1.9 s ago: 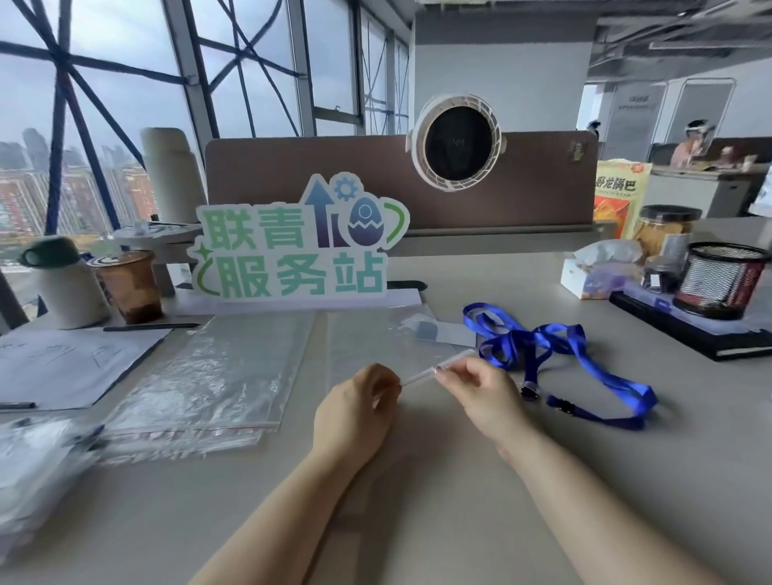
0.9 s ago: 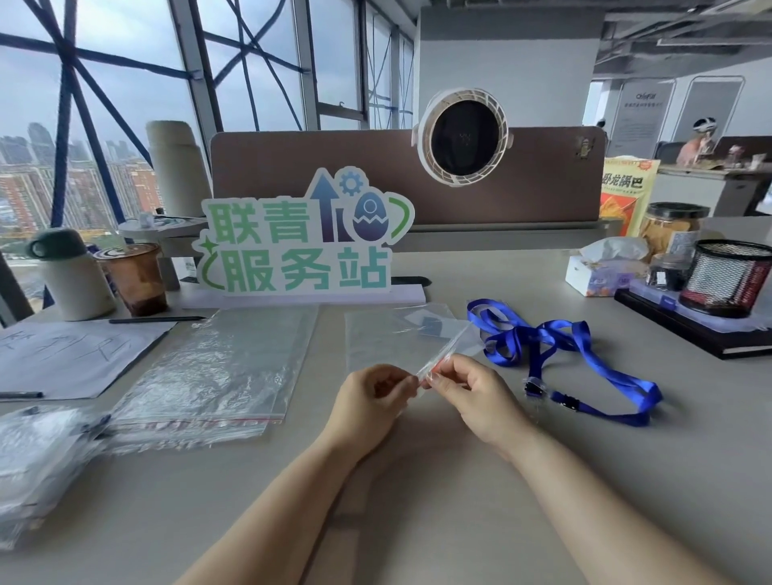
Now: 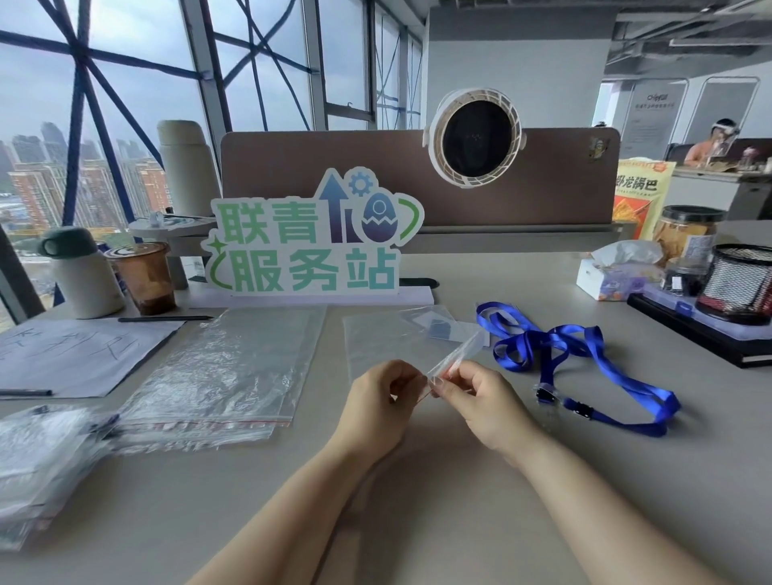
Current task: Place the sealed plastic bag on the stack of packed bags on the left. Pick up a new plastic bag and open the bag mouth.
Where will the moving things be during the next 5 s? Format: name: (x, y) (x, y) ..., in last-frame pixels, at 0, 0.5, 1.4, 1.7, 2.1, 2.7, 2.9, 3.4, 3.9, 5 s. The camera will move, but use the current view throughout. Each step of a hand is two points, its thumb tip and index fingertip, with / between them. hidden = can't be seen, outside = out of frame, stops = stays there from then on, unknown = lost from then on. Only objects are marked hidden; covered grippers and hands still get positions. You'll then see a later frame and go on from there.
clear zip plastic bag: (401, 346) (409, 357) (393, 359) (383, 345) stops
blue lanyard: (615, 379) (615, 379) (620, 368) (628, 375) (611, 352) (629, 366) (632, 373) (633, 380) (630, 376) (605, 372)
card in clear holder: (452, 332) (452, 332) (452, 332) (452, 332) (452, 332) (472, 348) (475, 380) (476, 390) (475, 397) (475, 405)
left hand: (420, 381)/(424, 391) (413, 355)/(396, 362) (351, 338)/(349, 306) (477, 406)/(479, 391) (462, 374)/(451, 354) (483, 361)/(478, 352) (473, 391)/(476, 378) (472, 398)/(447, 368) (480, 408)/(438, 365) (473, 373)/(463, 362)
right hand: (431, 378)/(431, 389) (450, 378)/(459, 387) (558, 395)/(563, 389) (556, 392)/(563, 397) (518, 355)/(525, 358) (529, 354)/(530, 360) (523, 358)/(521, 363) (521, 371)/(523, 382) (507, 378)/(514, 376) (495, 371)/(507, 364)

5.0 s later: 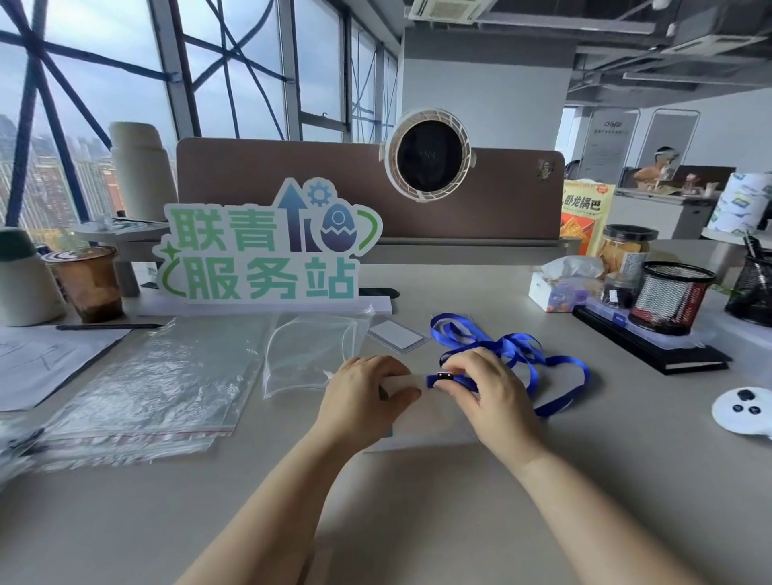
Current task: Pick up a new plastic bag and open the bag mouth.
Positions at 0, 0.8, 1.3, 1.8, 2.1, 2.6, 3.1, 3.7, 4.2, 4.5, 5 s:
blue lanyard: (531, 379) (521, 385) (442, 388) (430, 394) (409, 356) (422, 398) (432, 408) (424, 396) (363, 371) (369, 363) (343, 375)
card in clear holder: (416, 413) (380, 360) (390, 397) (393, 421) (380, 367) (389, 401) (400, 416) (393, 396) (337, 372) (351, 353) (348, 361)
left hand: (416, 381)/(408, 371) (364, 342)/(359, 339) (385, 371)/(382, 362) (393, 391)/(388, 383) (370, 346)/(365, 347) (388, 377)/(386, 367) (407, 401)/(403, 379) (299, 351)/(291, 325) (281, 375)/(297, 326) (298, 393)/(327, 331) (317, 399)/(337, 335)
right hand: (436, 379)/(449, 372) (437, 395)/(433, 396) (418, 390)/(418, 380) (435, 360)/(426, 369) (428, 377)/(427, 401) (409, 402)/(423, 396) (419, 390)/(421, 375) (415, 371)/(417, 376) (359, 342)/(366, 362) (381, 336)/(383, 359) (357, 352)/(372, 352)

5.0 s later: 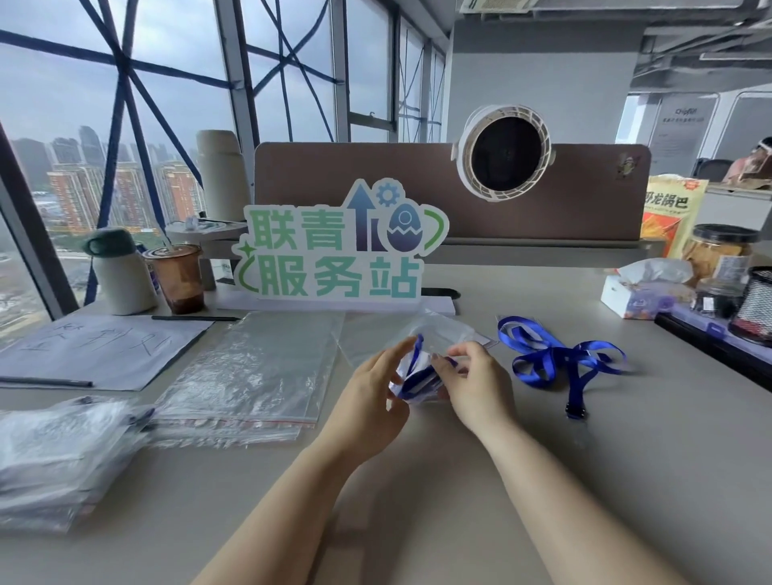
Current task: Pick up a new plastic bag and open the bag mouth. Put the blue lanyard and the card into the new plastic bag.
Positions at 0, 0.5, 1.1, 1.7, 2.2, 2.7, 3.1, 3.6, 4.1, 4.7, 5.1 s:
clear zip plastic bag: (408, 343) (410, 347) (423, 352) (435, 347) (451, 282) (456, 304) (436, 237) (435, 388) (446, 400) stops
blue lanyard: (419, 375) (416, 380) (413, 374) (422, 362) (419, 328) (412, 392) (397, 309) (406, 343) (417, 351) stops
card in clear holder: (425, 362) (427, 364) (423, 367) (437, 350) (438, 341) (453, 367) (433, 304) (436, 345) (443, 353) stops
left hand: (396, 398)/(418, 335) (383, 387)/(411, 354) (369, 380)/(396, 346) (372, 350)/(378, 352) (345, 192)/(357, 197) (340, 165)/(352, 170) (341, 150)/(347, 146) (369, 452)/(371, 450) (410, 426)/(397, 412) (427, 370)/(417, 336) (422, 343)/(418, 325)
right hand: (434, 354)/(447, 353) (432, 359)/(452, 366) (455, 364)/(440, 347) (503, 365)/(503, 363) (522, 208)/(515, 215) (544, 174)/(549, 175) (529, 153)/(530, 156) (526, 456)/(521, 456) (520, 401)/(541, 410) (453, 367)/(461, 333) (445, 340)/(449, 329)

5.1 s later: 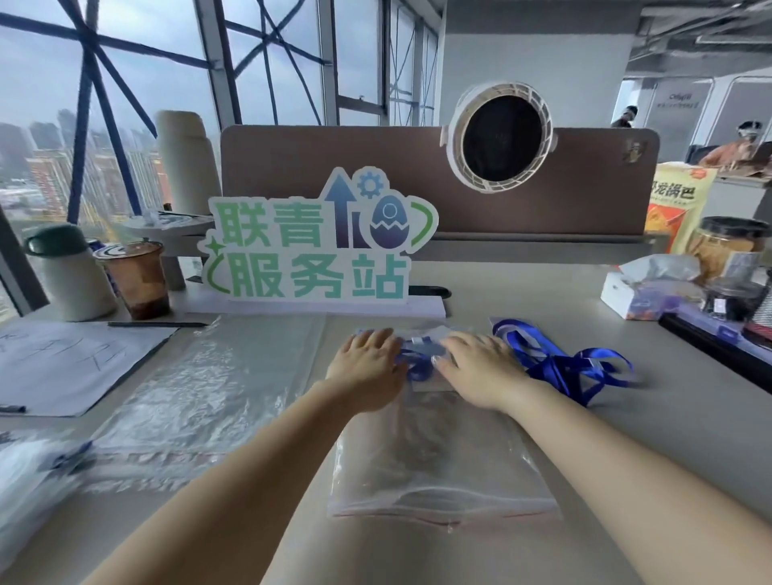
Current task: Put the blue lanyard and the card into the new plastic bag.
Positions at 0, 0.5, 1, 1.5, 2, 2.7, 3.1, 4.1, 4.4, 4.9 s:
clear zip plastic bag: (432, 428) (432, 428) (432, 428) (432, 428) (427, 440) (426, 444) (426, 446) (432, 442) (432, 445) (431, 453)
left hand: (407, 356)/(403, 333) (402, 364)/(399, 338) (408, 385)/(416, 353) (402, 410)/(401, 405) (433, 562)/(443, 502) (408, 556)/(413, 492) (408, 554)/(414, 533) (440, 584)/(443, 513) outside/(443, 511) outside/(397, 516)
right hand: (433, 351)/(438, 337) (427, 364)/(436, 336) (447, 391)/(442, 355) (469, 425)/(458, 390) (487, 531)/(457, 503) (494, 538)/(469, 501) (493, 542)/(472, 526) (482, 561)/(448, 520) (483, 569)/(443, 516) (518, 541)/(484, 509)

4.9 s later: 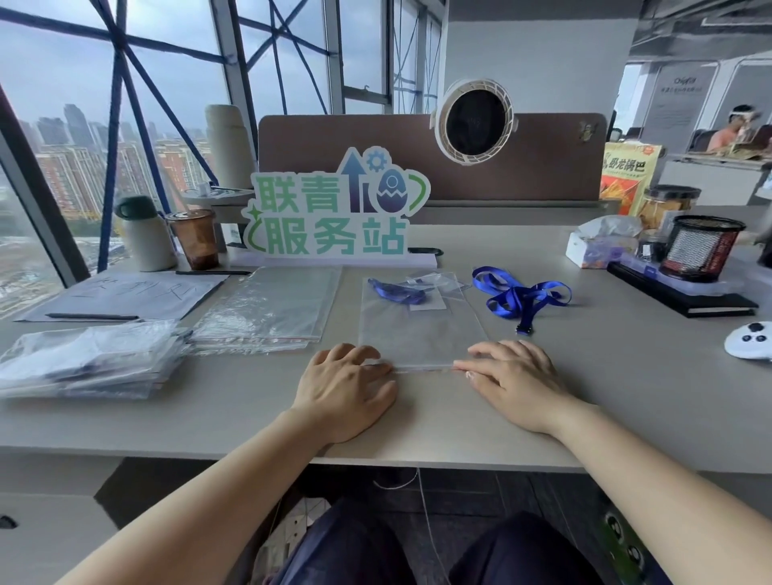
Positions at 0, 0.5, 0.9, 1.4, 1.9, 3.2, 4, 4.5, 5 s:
clear zip plastic bag: (417, 321) (421, 322) (421, 320) (422, 317) (421, 323) (425, 329) (421, 338) (302, 293) (92, 316)
blue lanyard: (397, 292) (397, 292) (397, 292) (397, 292) (404, 305) (410, 321) (404, 329) (289, 289) (69, 308)
card in clear holder: (425, 296) (425, 296) (425, 296) (425, 296) (433, 309) (438, 326) (431, 340) (324, 295) (138, 317)
left hand: (396, 381)/(396, 360) (381, 381)/(376, 365) (424, 382)/(418, 346) (437, 395)/(434, 360) (388, 379)/(386, 367) (386, 346)/(383, 345) (373, 339)/(372, 337) (239, 284)/(237, 286) outside
right hand: (469, 368)/(451, 358) (500, 367)/(487, 359) (464, 362)/(448, 346) (457, 373)/(439, 357) (479, 346)/(480, 353) (477, 337)/(475, 343) (468, 336)/(477, 338) (350, 291)/(361, 293) (143, 301)/(163, 304)

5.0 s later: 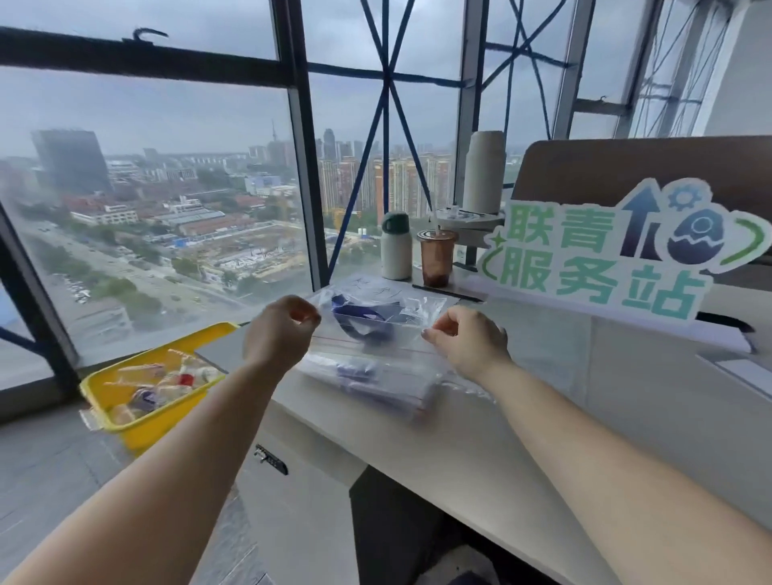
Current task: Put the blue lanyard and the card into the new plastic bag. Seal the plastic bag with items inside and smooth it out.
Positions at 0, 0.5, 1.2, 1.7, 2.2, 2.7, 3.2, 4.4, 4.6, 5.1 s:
clear zip plastic bag: (372, 323) (382, 353) stops
blue lanyard: (364, 316) (365, 337) (365, 337) hidden hidden hidden hidden hidden hidden hidden
clear zip plastic bag: (531, 344) (531, 344) (548, 345) (715, 396) (755, 402) (767, 402) (764, 402) (748, 412) (752, 416) (697, 377)
left hand: (317, 314)/(318, 315) (344, 317)/(336, 301) (542, 384)/(540, 357) (766, 475)/(742, 430) (751, 431)/(743, 429) outside outside (700, 379)/(693, 384) (714, 396)/(717, 403) (642, 348)/(647, 343)
right hand: (422, 326)/(437, 332) (466, 333)/(475, 344) (591, 365)/(587, 368) outside outside outside outside outside outside outside

